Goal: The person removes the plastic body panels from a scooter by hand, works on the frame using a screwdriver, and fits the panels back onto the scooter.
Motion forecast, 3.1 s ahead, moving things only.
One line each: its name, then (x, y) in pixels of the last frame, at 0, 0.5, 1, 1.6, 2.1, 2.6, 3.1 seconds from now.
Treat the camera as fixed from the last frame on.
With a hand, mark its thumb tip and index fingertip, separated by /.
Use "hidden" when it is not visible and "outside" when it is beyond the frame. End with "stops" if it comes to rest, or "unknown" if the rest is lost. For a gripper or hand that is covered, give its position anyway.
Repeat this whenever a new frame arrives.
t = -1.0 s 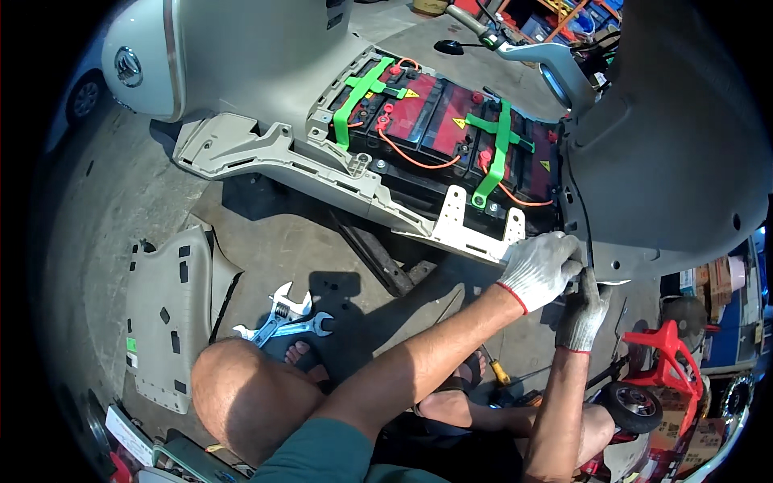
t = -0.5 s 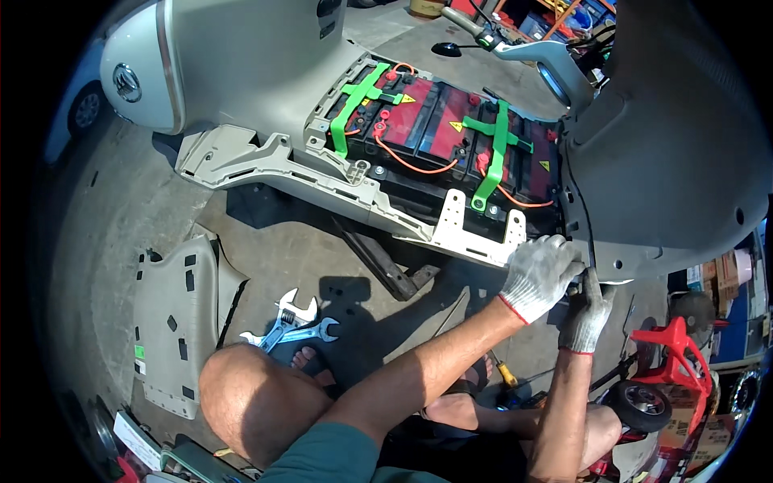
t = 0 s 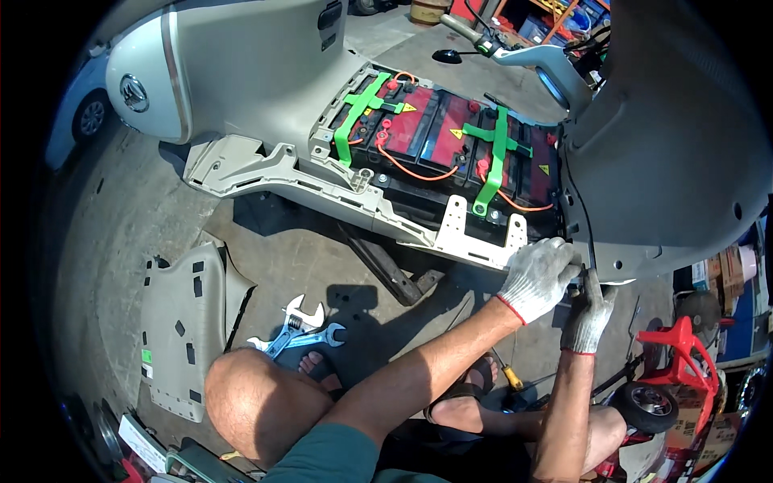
red-handled long screwdriver: (452, 322) hidden hidden (423, 347) (430, 340) (337, 263) (437, 236)
left hand: (576, 267)/(572, 263) (569, 266)/(570, 261) (562, 282)/(555, 279) (427, 368)/(418, 353) (420, 351)/(415, 336) (305, 289)/(303, 252) (398, 249)/(390, 209)
right hand: (589, 274)/(610, 263) (588, 271)/(605, 262) (587, 271)/(601, 262) (579, 265)/(600, 263) stops

